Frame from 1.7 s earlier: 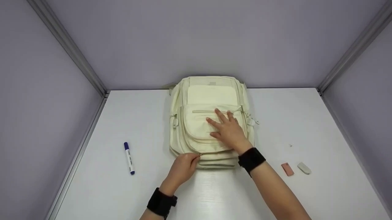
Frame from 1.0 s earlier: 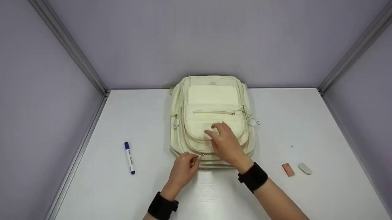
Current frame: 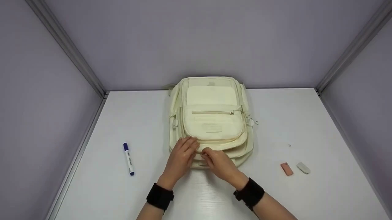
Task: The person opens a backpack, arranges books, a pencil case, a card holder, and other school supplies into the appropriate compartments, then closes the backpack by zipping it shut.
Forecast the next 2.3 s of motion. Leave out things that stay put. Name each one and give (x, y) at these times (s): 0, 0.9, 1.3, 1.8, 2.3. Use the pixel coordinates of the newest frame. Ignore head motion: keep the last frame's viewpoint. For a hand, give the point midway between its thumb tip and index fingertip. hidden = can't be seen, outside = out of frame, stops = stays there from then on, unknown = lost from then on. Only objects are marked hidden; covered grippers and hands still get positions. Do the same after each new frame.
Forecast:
right hand: (202, 155) (222, 156) (235, 152) (248, 143) (252, 130)

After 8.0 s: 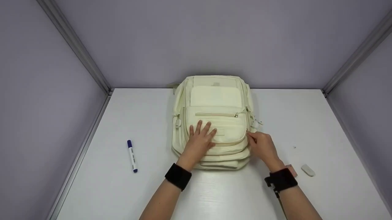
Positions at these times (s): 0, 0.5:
right hand: (247, 133) (244, 141)

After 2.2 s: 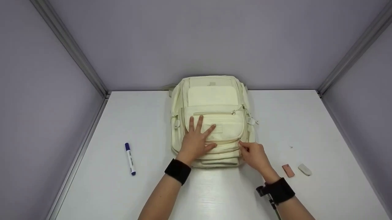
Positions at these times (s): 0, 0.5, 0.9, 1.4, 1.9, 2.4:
left hand: (217, 133) (217, 135) (216, 136) (210, 141) (212, 141) (203, 143)
right hand: (238, 143) (223, 146) (212, 147) (213, 149) (221, 138) (222, 140)

